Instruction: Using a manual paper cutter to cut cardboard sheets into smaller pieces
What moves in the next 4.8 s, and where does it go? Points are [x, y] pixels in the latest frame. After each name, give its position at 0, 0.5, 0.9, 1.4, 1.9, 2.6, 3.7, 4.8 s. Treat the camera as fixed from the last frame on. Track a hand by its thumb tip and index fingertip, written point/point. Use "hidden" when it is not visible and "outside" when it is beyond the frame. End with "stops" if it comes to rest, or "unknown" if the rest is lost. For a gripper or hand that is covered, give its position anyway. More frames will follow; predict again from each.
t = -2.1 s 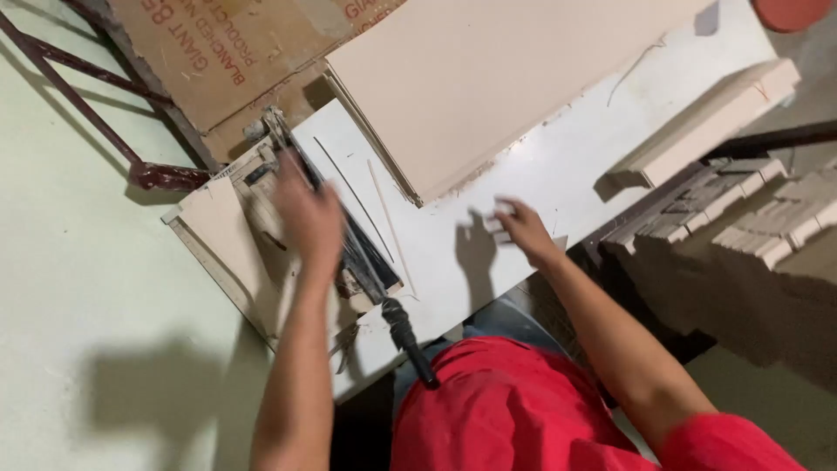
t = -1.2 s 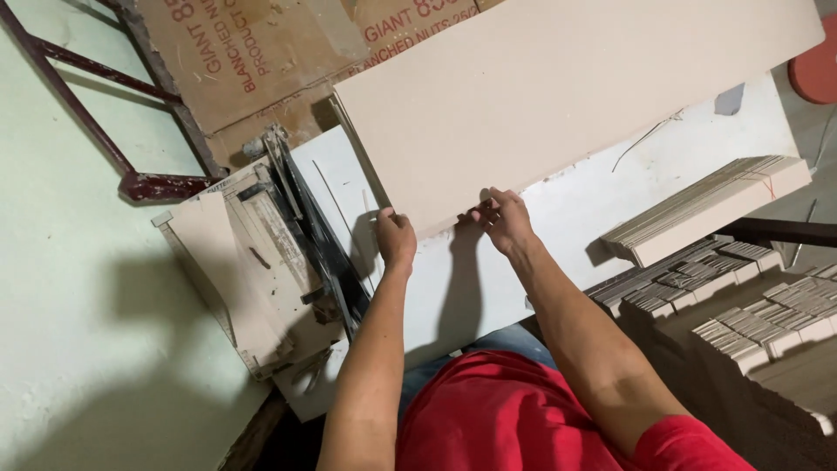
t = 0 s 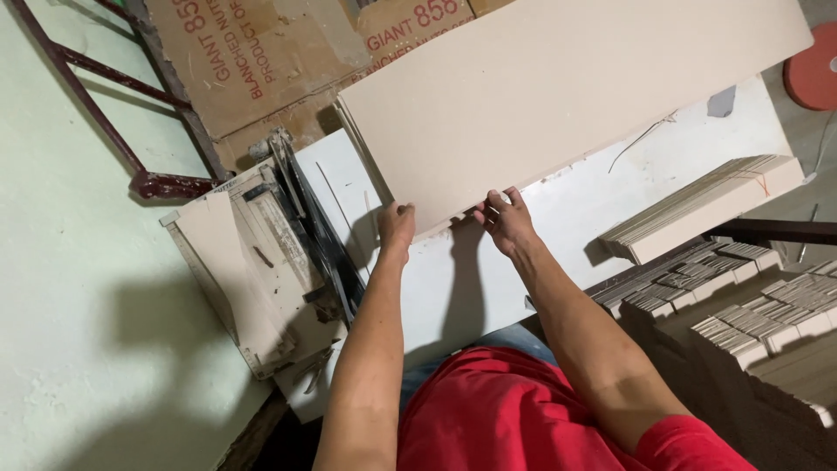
large beige cardboard sheet: [562, 94] [578, 85] [567, 122] [537, 191] [505, 164] [484, 173] [471, 168] [490, 180]
paper cutter blade arm with black handle: [333, 281] [333, 281] [333, 281] [333, 281] [333, 281] [338, 302] [346, 315] [346, 315]
narrow cardboard strip: hidden hidden hidden hidden hidden hidden [206, 255] [190, 263]
left hand: [408, 207]/[407, 210] [427, 182]/[423, 180] [353, 257]/[353, 243] [296, 331]/[293, 321] [322, 281]/[308, 255] [349, 279]/[316, 228] [273, 302]/[276, 298] [340, 279]/[311, 232]
right hand: [491, 192]/[494, 188] [492, 183]/[485, 200] [513, 223]/[515, 231] [454, 289]/[459, 289] [420, 269]/[423, 275] [342, 394]/[366, 331] [349, 287]/[356, 269] [413, 274]/[415, 285]

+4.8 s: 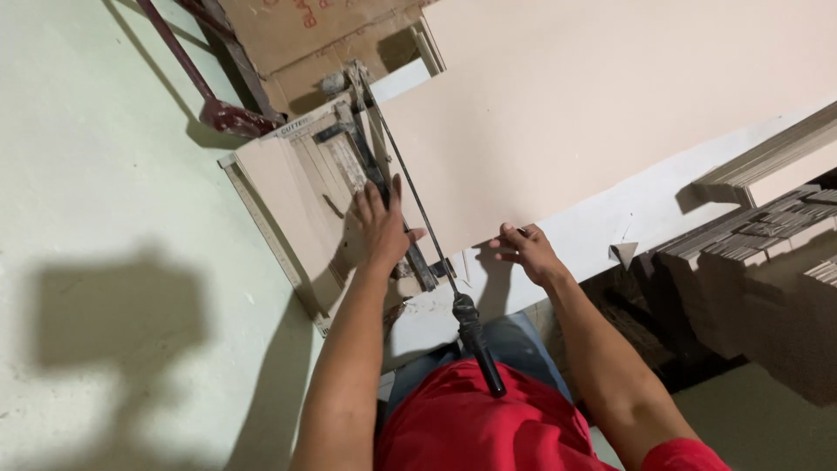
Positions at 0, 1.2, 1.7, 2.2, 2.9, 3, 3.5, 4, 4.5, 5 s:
large beige cardboard sheet: [608, 111] [622, 100] [623, 119] [601, 118] [601, 112] [601, 112] [619, 97] [612, 114] stops
paper cutter blade arm with black handle: [445, 268] [445, 268] [445, 268] [445, 268] [445, 251] [446, 252] [442, 263] stops
narrow cardboard strip: hidden [370, 198] [299, 222] [294, 212] [294, 212] [294, 212] [294, 212] hidden hidden hidden
narrow cardboard strip: hidden hidden hidden hidden [399, 187] [400, 188] [355, 193] [328, 196] [298, 210] [295, 216]
left hand: [423, 229]/[392, 177] [415, 269]/[414, 268] [322, 226]/[254, 204] [421, 226]/[382, 170] [420, 241]/[393, 186] [422, 241]/[393, 186] [380, 265]/[383, 264] [344, 239]/[326, 199] [314, 223]/[273, 200] [434, 242]/[400, 186]
right hand: [501, 223]/[500, 235] [513, 228]/[532, 222] [516, 235]/[518, 248] [504, 221]/[501, 226] [472, 312]/[466, 271] [470, 312]/[470, 276] [532, 206]/[556, 219] [514, 229]/[514, 236] [507, 216]/[506, 225] [507, 215]/[505, 225]

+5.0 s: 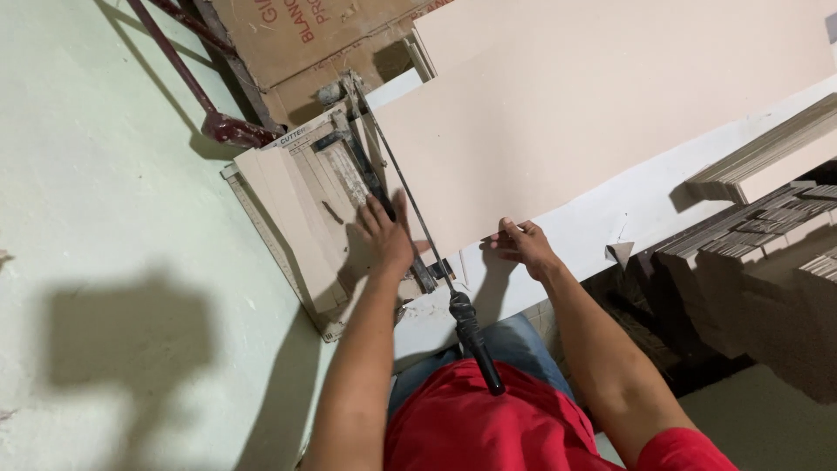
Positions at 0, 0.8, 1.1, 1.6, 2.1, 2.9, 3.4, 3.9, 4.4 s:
narrow cardboard strip: hidden [397, 188] [389, 190] [287, 215] [285, 216] [285, 216] [285, 216] hidden hidden
narrow cardboard strip: hidden hidden hidden hidden hidden [399, 189] [393, 190] [289, 215] [294, 224]
left hand: [432, 245]/[397, 191] [427, 249]/[393, 197] [425, 258]/[429, 242] [333, 222]/[292, 218] [366, 213]/[321, 178] [418, 240]/[388, 189] [423, 236]/[423, 209] [331, 277]/[336, 280] [318, 236]/[274, 217]
right hand: [503, 217]/[501, 227] [470, 319]/[467, 276] [472, 281]/[469, 268] [535, 213]/[541, 225] [497, 218]/[497, 229] [469, 310]/[465, 272] [443, 334]/[461, 277] [541, 200]/[540, 209] [514, 219]/[513, 223]

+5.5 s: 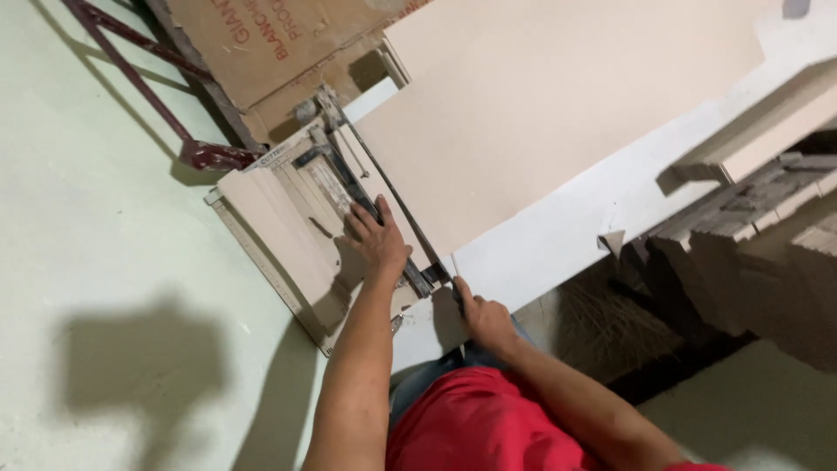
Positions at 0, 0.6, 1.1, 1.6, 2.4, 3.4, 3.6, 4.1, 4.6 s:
large beige cardboard sheet: [556, 107] [556, 107] [562, 115] [540, 128] [533, 125] [544, 115] [544, 115] [544, 115] [551, 112]
paper cutter blade arm with black handle: [437, 258] [430, 269] [431, 270] [431, 270] [431, 270] [436, 257] [437, 258] [430, 273] [430, 273]
narrow cardboard strip: [385, 199] [379, 201] [279, 240] [279, 236] [281, 237] [281, 236] [281, 236] [281, 236] hidden
narrow cardboard strip: hidden hidden hidden hidden hidden [383, 199] [382, 201] [390, 213] [286, 231]
left hand: [410, 250]/[378, 200] [419, 248]/[409, 233] [330, 289]/[329, 279] [303, 241]/[252, 242] [309, 247]/[261, 234] [415, 258]/[380, 207] [415, 258]/[381, 208] [436, 273]/[437, 273] [337, 288]/[340, 289]
right hand: [465, 312]/[459, 276] [443, 341]/[455, 284] [524, 210]/[526, 218] [499, 228]/[501, 236] [494, 224]/[492, 234] [471, 315]/[461, 277] [471, 315]/[459, 277] [452, 262]/[452, 251] [434, 263]/[434, 246]

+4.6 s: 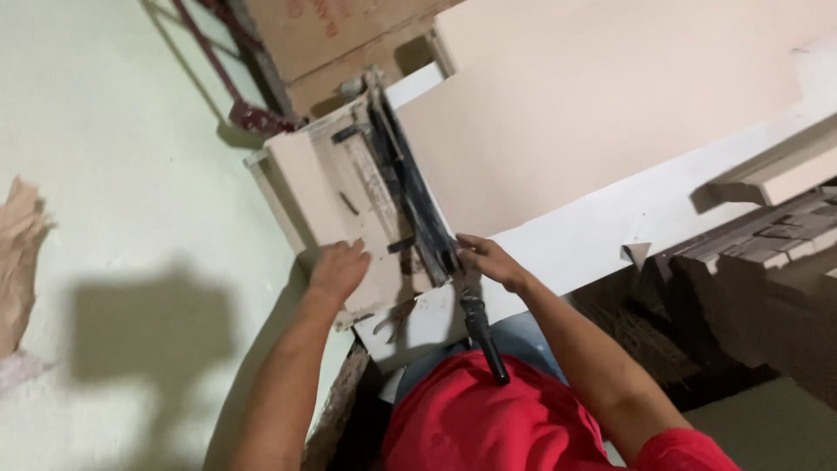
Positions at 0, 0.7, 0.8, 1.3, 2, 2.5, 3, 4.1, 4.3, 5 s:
large beige cardboard sheet: [595, 111] [581, 136] [579, 132] [575, 126] [573, 125] [585, 122] [568, 139] [558, 131] [555, 128] [569, 124]
narrow cardboard strip: hidden hidden hidden hidden [414, 187] [327, 195] [319, 203] [310, 203] stops
left hand: [359, 264]/[362, 265] [363, 231]/[339, 191] [396, 226]/[375, 189] [432, 239]/[407, 184] [435, 233]/[426, 187] [375, 264]/[374, 255] [332, 216]/[301, 194] [419, 219]/[393, 179] [435, 239]/[408, 181] [433, 239]/[407, 184]
right hand: [457, 250]/[458, 235] [527, 233]/[534, 243] [521, 226]/[523, 236] [508, 240]/[507, 252] [452, 331]/[478, 275] [536, 214]/[557, 220] [531, 236]/[530, 241] [522, 222]/[519, 229] [522, 222]/[518, 225] [482, 304]/[477, 267]

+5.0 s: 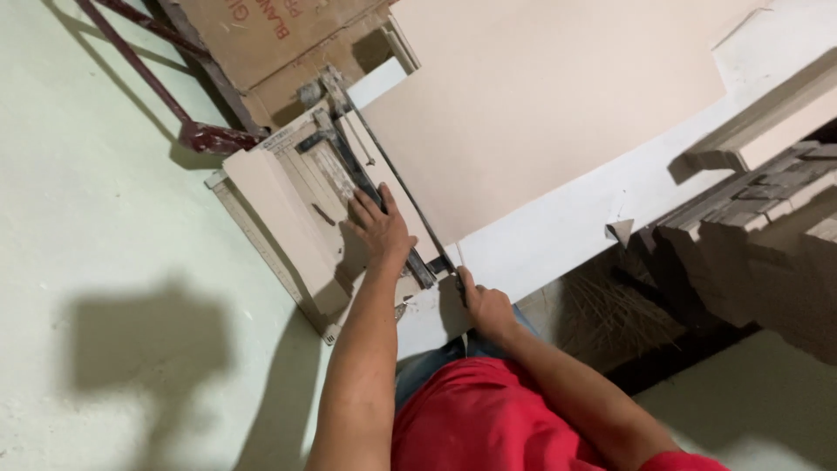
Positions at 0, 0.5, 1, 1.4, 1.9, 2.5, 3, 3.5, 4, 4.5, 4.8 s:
large beige cardboard sheet: [536, 111] [536, 111] [544, 111] [525, 129] [521, 122] [531, 109] [531, 109] [538, 118] [677, 41] [622, 71] [595, 85]
narrow cardboard strip: [387, 186] [377, 200] [279, 223] [278, 220] [278, 220] [278, 220] hidden hidden hidden hidden hidden
narrow cardboard strip: hidden hidden hidden hidden hidden [389, 185] [315, 211] [293, 233] [292, 233] [311, 239] [311, 239]
left hand: [415, 241]/[381, 188] [420, 265]/[415, 264] [324, 240]/[263, 221] [354, 234]/[322, 196] [419, 242]/[380, 188] [423, 240]/[388, 195] [379, 275]/[384, 275] [328, 263]/[281, 240] [364, 260]/[339, 245] [452, 369]/[439, 362] [475, 401]/[459, 396]
right hand: [472, 301]/[463, 264] [479, 262]/[474, 252] [531, 187]/[541, 194] [511, 219]/[513, 225] [482, 227]/[482, 238] [456, 315]/[463, 276] [506, 227]/[509, 229] [565, 171]/[587, 162] outside unknown

